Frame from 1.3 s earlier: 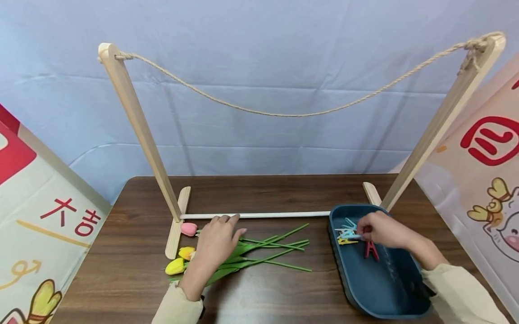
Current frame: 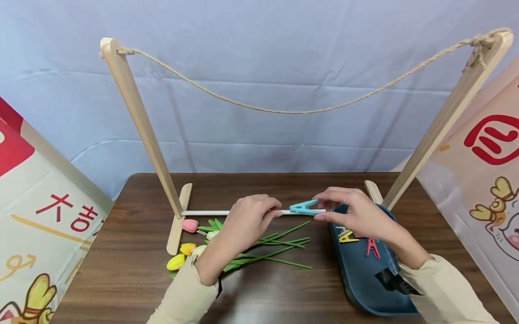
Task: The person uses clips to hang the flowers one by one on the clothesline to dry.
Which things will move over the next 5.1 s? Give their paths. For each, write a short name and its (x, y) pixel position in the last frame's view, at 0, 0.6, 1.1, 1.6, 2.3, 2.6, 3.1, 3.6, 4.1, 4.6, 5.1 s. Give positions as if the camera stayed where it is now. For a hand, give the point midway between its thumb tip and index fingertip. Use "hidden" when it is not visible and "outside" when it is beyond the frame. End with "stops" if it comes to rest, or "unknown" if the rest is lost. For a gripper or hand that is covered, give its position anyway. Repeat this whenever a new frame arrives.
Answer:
light blue clothespin: (305, 209) (335, 211) (342, 215) (343, 216) (332, 204) (318, 184) (276, 144) (250, 106) (241, 90) (231, 109) (228, 112)
pale yellow-orange tulip: (261, 242) (252, 244) (253, 244) (254, 217) (239, 174) (232, 165) (227, 161) (222, 157) stops
left hand: (288, 214) (267, 241) (267, 242) (260, 217) (245, 172) (237, 164) (232, 160) (228, 157) (225, 153) (226, 151) (226, 155)
right hand: (322, 210) (350, 212) (359, 216) (360, 216) (346, 203) (331, 185) (292, 144) (267, 104) (259, 86) (250, 102) (263, 112)

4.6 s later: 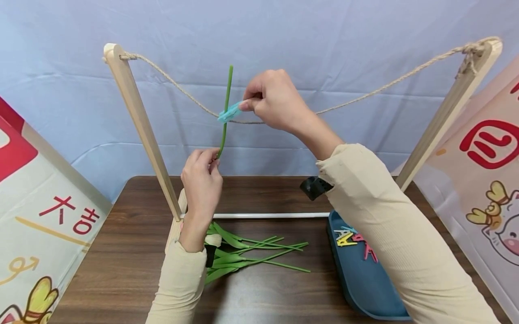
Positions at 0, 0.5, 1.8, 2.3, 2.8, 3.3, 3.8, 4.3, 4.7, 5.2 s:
pale yellow-orange tulip: (219, 157) (220, 159) (226, 144) stops
red clothespin: (358, 238) (358, 238) (358, 238) (362, 239) (360, 221) (304, 215) (292, 215) (321, 219) (330, 223) (333, 224)
left hand: (225, 154) (225, 158) (243, 188) (251, 200) (262, 208) (294, 218) (290, 216) (262, 227) (259, 230) (257, 228)
right hand: (249, 107) (261, 116) (376, 220) (377, 233) (371, 215) (318, 207) (305, 217) (335, 218) (344, 221) (348, 222)

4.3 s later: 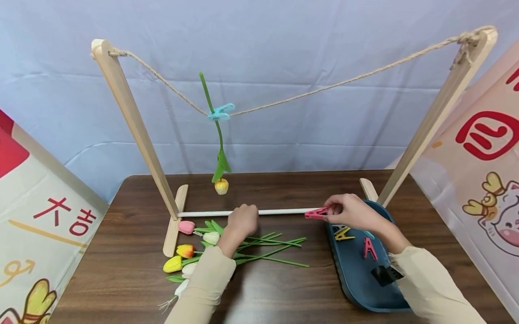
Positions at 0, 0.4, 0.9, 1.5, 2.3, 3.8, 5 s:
red clothespin: (317, 214) (326, 218) (329, 220) (330, 214) (323, 193) (255, 107) (240, 114)
pink tulip: (245, 238) (241, 236) (241, 235) (242, 216) (245, 168) (231, 153) (231, 154)
left hand: (260, 223) (257, 227) (255, 224) (245, 213) (252, 168) (238, 152) (238, 153)
right hand: (332, 213) (341, 216) (345, 217) (345, 213) (337, 195) (269, 103) (253, 106)

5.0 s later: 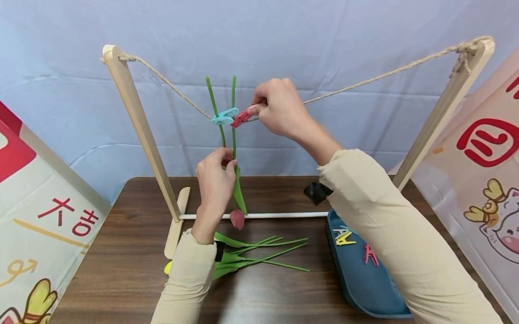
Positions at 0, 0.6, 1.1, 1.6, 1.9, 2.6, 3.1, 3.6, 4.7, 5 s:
yellow clothespin: (345, 239) (345, 239) (345, 239) (345, 239) (345, 239) (345, 239) (351, 228) (321, 210) (288, 207) (291, 205)
left hand: (241, 156) (241, 158) (241, 162) (246, 170) (250, 177) (257, 192) (258, 201) (269, 208) (283, 212) (285, 209)
right hand: (256, 111) (265, 111) (298, 150) (335, 187) (354, 212) (361, 244) (369, 230) (339, 213) (304, 207) (308, 205)

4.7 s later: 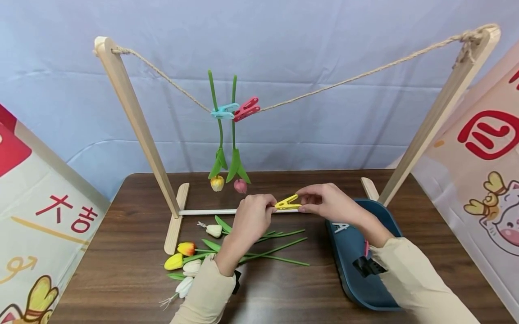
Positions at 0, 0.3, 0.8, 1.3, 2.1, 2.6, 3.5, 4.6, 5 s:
yellow clothespin: (288, 203) (291, 201) (309, 206) (313, 212) (327, 211) (328, 204) (322, 192) (278, 104) (273, 106)
white tulip: (256, 237) (256, 237) (256, 237) (253, 236) (254, 217) (255, 197) (249, 166) (248, 164) (249, 161)
left hand: (282, 208) (285, 205) (267, 224) (262, 225) (255, 217) (261, 197) (256, 166) (255, 164) (255, 162)
right hand: (304, 203) (308, 200) (325, 205) (329, 210) (342, 209) (344, 203) (338, 190) (296, 101) (289, 104)

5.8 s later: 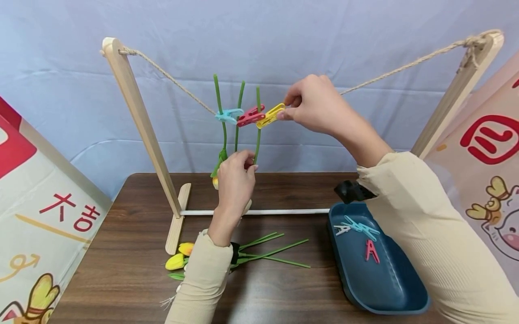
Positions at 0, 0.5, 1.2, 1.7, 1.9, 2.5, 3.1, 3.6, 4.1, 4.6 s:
white tulip: (256, 158) (261, 146) stops
red clothespin: (371, 252) (371, 252) (371, 252) (371, 252) (371, 250) (369, 250) (344, 218) (307, 220) (292, 214) (294, 209)
left hand: (262, 160) (258, 165) (259, 181) (261, 190) (262, 194) (259, 202) (275, 210) (300, 215) (289, 212) (283, 216)
right hand: (288, 115) (309, 145) (364, 209) (380, 242) (380, 251) (382, 253) (357, 220) (322, 219) (303, 219) (307, 212)

